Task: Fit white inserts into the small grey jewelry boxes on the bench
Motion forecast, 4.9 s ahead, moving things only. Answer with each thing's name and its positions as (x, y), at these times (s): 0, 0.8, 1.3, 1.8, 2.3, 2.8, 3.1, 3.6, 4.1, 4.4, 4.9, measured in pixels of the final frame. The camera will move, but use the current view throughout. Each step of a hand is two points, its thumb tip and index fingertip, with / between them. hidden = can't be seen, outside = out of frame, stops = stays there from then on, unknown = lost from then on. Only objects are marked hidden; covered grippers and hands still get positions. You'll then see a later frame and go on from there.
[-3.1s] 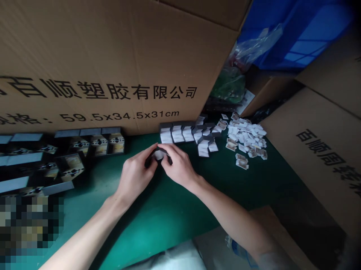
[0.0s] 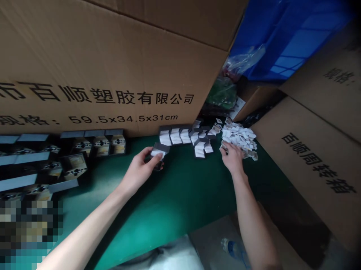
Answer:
small grey jewelry box: (159, 154) (158, 154) (142, 148) (139, 148) (140, 147) (140, 148) (141, 148) (143, 148) (144, 146) (149, 147) (157, 147)
small stack of white inserts: (225, 149) (211, 151) (155, 184) (155, 186) (152, 180) (154, 177) (151, 180) (153, 178) (158, 160) (161, 155) (160, 156)
left hand: (165, 153)/(162, 153) (159, 149)/(160, 149) (131, 138)/(142, 143) (129, 138)/(140, 143) (129, 139)/(140, 143) (130, 139)/(141, 142) (131, 139)/(142, 142) (132, 139)/(141, 143) (140, 143)/(143, 139) (148, 144)/(149, 138) (157, 148)/(156, 139)
right hand: (223, 149)/(222, 143) (218, 145)/(212, 143) (156, 163)/(150, 164) (158, 199)/(151, 183) (158, 189)/(153, 181) (156, 190)/(160, 179) (155, 190)/(159, 183) (158, 184)/(156, 180) (162, 167)/(160, 159) (165, 161)/(160, 154) (163, 162)/(157, 150)

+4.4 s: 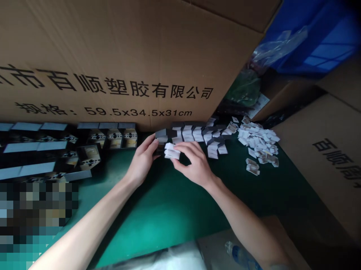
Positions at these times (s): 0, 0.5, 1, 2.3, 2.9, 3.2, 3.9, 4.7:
small grey jewelry box: (160, 142) (168, 142) (171, 142) (174, 143) (174, 140) (173, 139) (171, 141) (174, 144)
left hand: (159, 139)/(160, 133) (168, 144)/(167, 134) (167, 143)/(166, 136) (170, 144)/(168, 136) (172, 152)/(169, 134) (173, 152)/(168, 133) (171, 152)/(167, 135) (176, 156)/(170, 138)
right hand: (175, 158)/(171, 150) (174, 159)/(168, 147) (173, 160)/(169, 148) (175, 157)/(168, 147) (176, 154)/(174, 148) (176, 153)/(174, 148) (174, 153)/(174, 147) (176, 147)/(180, 144)

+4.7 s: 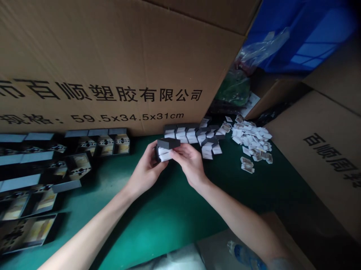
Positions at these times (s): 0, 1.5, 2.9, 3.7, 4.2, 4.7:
left hand: (170, 159)/(163, 142) (168, 160)/(163, 143) (170, 162)/(166, 147) (170, 164)/(168, 148) (170, 159)/(164, 144) (169, 160)/(164, 145)

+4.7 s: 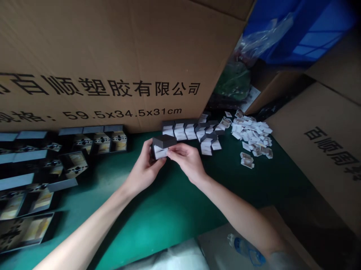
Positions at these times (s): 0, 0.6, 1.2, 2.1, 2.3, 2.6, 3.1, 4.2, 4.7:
small grey jewelry box: (162, 146) (164, 147) (165, 146) (168, 147) (167, 148) (164, 148) (165, 153) (159, 152) (159, 150)
small stack of white inserts: (161, 152) (162, 154) (162, 152) (165, 154) (164, 155) (162, 155) (162, 160) (157, 158) (160, 158)
left hand: (167, 157)/(161, 141) (171, 160)/(165, 143) (171, 157)/(166, 142) (170, 155)/(170, 140) (171, 157)/(170, 142) (166, 154)/(167, 145) (168, 154)/(170, 146) (169, 156)/(167, 147) (162, 149)/(166, 142)
right hand: (166, 152)/(168, 149) (167, 148)/(172, 148) (167, 148)/(169, 144) (172, 151)/(170, 146) (172, 151)/(170, 147) (170, 152)/(170, 147) (166, 160)/(167, 150) (163, 162)/(161, 144) (165, 161)/(165, 145)

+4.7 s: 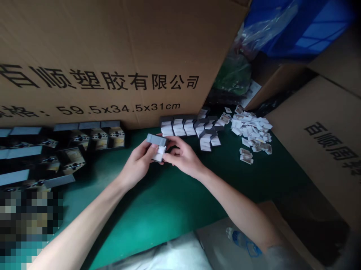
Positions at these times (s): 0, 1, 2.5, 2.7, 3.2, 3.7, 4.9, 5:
small grey jewelry box: (157, 146) (157, 146) (157, 147) (157, 146) (156, 145) (148, 143) stops
small stack of white inserts: (158, 154) (156, 152) (156, 151) (156, 150) (155, 150) (149, 148) stops
single white insert: hidden hidden (238, 140) (238, 140) (215, 135) (163, 139) stops
left hand: (160, 144)/(164, 138) (166, 148)/(164, 143) (162, 143)/(162, 140) (161, 144)/(161, 140) (161, 144)/(160, 140) (151, 139)/(152, 138) (138, 131)/(153, 137) (138, 131)/(153, 137)
right hand: (163, 157)/(163, 140) (170, 148)/(167, 140) (236, 141)/(234, 137) (235, 141)/(235, 135) (221, 129)/(215, 125) (161, 142)/(163, 139) (168, 144)/(162, 140) (166, 146)/(161, 138)

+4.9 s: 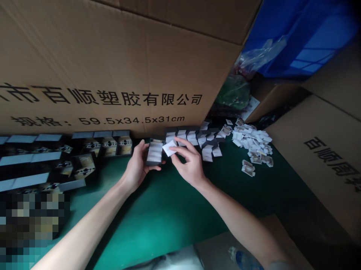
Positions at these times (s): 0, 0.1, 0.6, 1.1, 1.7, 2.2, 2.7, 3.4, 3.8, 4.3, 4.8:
small grey jewelry box: (155, 153) (155, 153) (157, 152) (163, 151) (166, 152) (166, 154) (166, 156) (165, 156) stops
small stack of white inserts: (154, 157) (154, 157) (156, 155) (164, 156) stops
single white insert: (170, 148) (169, 147) (172, 147) (167, 147) (169, 148) (168, 149) (166, 153) (164, 152) stops
left hand: (146, 140)/(159, 146) (146, 140)/(159, 146) (152, 145)/(159, 146) (162, 150)/(160, 148) (166, 151)/(164, 148) (166, 153)/(166, 150) (165, 154)/(165, 151) (164, 155)/(164, 151) stops
right hand: (173, 154)/(168, 150) (172, 155)/(167, 148) (176, 154)/(173, 143) (176, 154)/(167, 148) (177, 153)/(168, 150) (176, 154)/(168, 151) (176, 154)/(166, 145) (172, 157)/(161, 151) (172, 157)/(161, 152) (166, 160)/(161, 153) (164, 162)/(160, 155)

